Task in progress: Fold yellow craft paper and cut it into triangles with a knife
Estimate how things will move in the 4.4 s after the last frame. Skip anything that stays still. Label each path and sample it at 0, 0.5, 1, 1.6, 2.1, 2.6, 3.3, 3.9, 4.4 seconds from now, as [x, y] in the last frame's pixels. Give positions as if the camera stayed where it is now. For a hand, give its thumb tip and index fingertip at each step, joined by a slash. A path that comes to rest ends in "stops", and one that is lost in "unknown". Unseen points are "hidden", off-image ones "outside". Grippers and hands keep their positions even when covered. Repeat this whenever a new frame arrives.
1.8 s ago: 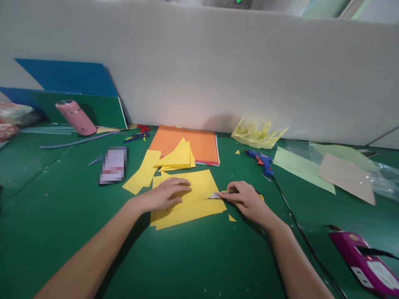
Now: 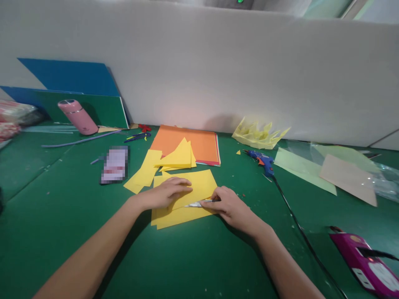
yellow utility knife: [207, 202] [200, 205] [192, 212] [227, 182] [238, 190] [238, 190] [238, 190] [243, 192] [236, 178]
folded yellow paper triangle: [193, 189] [193, 189] [193, 189] [196, 189] [192, 189] [203, 183] [185, 155] stops
yellow paper strip: hidden hidden hidden [186, 196] [175, 159] [156, 159] [154, 159] [150, 159] [150, 159]
left hand: [182, 193]/[194, 191] [185, 193]/[193, 191] [182, 192]/[193, 190] [180, 193]/[194, 187] [183, 173]/[176, 184] [156, 162]/[151, 157] [152, 165]/[150, 152] [163, 172]/[159, 158] [154, 170]/[148, 161]
right hand: [211, 205]/[198, 205] [204, 207]/[192, 207] [200, 213]/[189, 215] [226, 184]/[219, 177] [198, 205]/[202, 187] [212, 186]/[217, 180] [198, 174]/[209, 154] [216, 187]/[211, 176] [235, 180]/[231, 174]

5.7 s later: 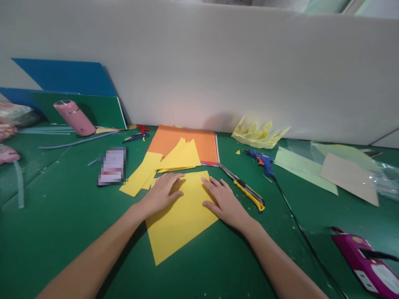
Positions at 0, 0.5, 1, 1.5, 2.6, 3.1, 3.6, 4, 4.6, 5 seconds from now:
yellow paper sheet: [185, 209] [186, 211] [189, 212] [193, 215] [198, 217] [199, 214] [195, 211] [194, 209] [194, 205] [193, 206]
left hand: [182, 190]/[184, 178] [182, 189]/[180, 192] [184, 194]/[179, 192] [192, 198]/[186, 189] [195, 192]/[188, 179] [192, 183]/[192, 192] [191, 182]/[191, 186] [191, 184]/[190, 187] [187, 178]/[187, 184] [187, 179]/[182, 182]
right hand: [204, 201]/[199, 181] [210, 194]/[217, 166] [214, 186]/[218, 172] [216, 181]/[222, 181] [200, 198]/[207, 195] [201, 198]/[205, 197] [197, 201]/[199, 201] [198, 199]/[198, 207] [201, 200]/[198, 210] [202, 203]/[196, 208]

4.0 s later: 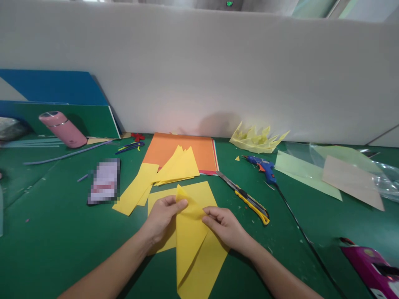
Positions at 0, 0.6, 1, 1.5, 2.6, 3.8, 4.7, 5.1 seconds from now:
yellow paper sheet: [196, 239] [196, 238] [195, 239] [195, 239] [194, 241] [195, 239] [206, 222] [204, 218]
left hand: [191, 201]/[189, 203] [186, 194]/[186, 200] [186, 196]/[180, 199] [186, 196]/[179, 199] [179, 190]/[177, 192] [175, 189]/[171, 191] [172, 190]/[168, 189] [167, 196]/[174, 200]
right hand: [199, 217]/[200, 224] [202, 218]/[199, 229] [203, 220]/[197, 226] [203, 220]/[190, 218] [202, 224]/[186, 211] [203, 224]/[186, 212] [206, 201]/[202, 201] [208, 198]/[203, 194]

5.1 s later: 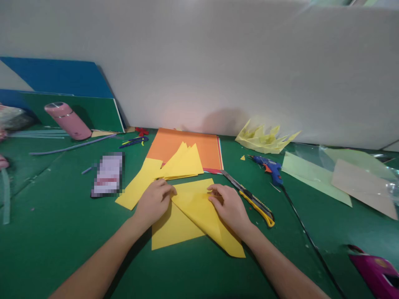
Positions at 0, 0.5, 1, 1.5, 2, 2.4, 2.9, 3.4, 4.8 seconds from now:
left hand: [170, 192]/[177, 196] [182, 200]/[174, 199] [183, 200]/[182, 199] [182, 199]/[185, 198] [183, 200]/[185, 201] [177, 197]/[185, 200] [182, 211]/[184, 200] [178, 205]/[177, 209] [199, 233]/[194, 234]
right hand: [211, 196]/[207, 192] [207, 196]/[203, 200] [209, 196]/[206, 196] [210, 197]/[211, 197] stops

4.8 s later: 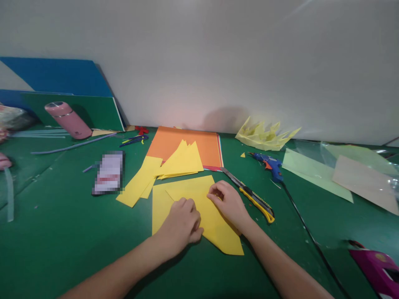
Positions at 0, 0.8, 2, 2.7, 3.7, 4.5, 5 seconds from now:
yellow paper sheet: [208, 213] [207, 213] [200, 175] [205, 179] [193, 208] [195, 213] [192, 202]
left hand: [199, 229]/[194, 230] [201, 210]/[198, 200] [189, 193]/[185, 185] [178, 194]/[183, 189] [175, 189]/[180, 199] [191, 211]/[194, 203] [180, 185]/[188, 187]
right hand: [209, 194]/[211, 197] [209, 193]/[205, 191] [213, 190]/[215, 174] [224, 186]/[229, 169] [225, 210]/[210, 215] [220, 214]/[211, 219] [211, 200]/[216, 210]

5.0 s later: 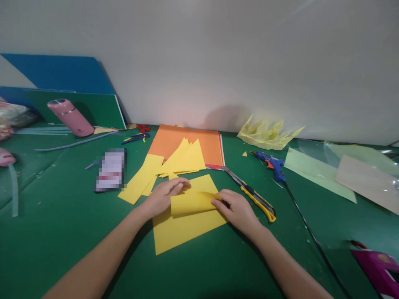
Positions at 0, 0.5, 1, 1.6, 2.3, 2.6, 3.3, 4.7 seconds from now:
yellow paper sheet: [193, 200] [196, 198] [198, 195] [197, 196] [197, 196] [197, 196] stops
left hand: [181, 183]/[189, 185] [189, 200]/[193, 189] [186, 198]/[195, 201] [187, 198]/[195, 201] [187, 198]/[194, 200] [187, 198]/[194, 200] [186, 200]/[193, 200] [183, 200]/[193, 200]
right hand: [212, 198]/[217, 208] [210, 194]/[219, 204] [221, 194]/[215, 190] [220, 207]/[207, 207] [209, 213]/[198, 210] [208, 214]/[198, 211] [193, 222]/[185, 213] [183, 229]/[175, 216]

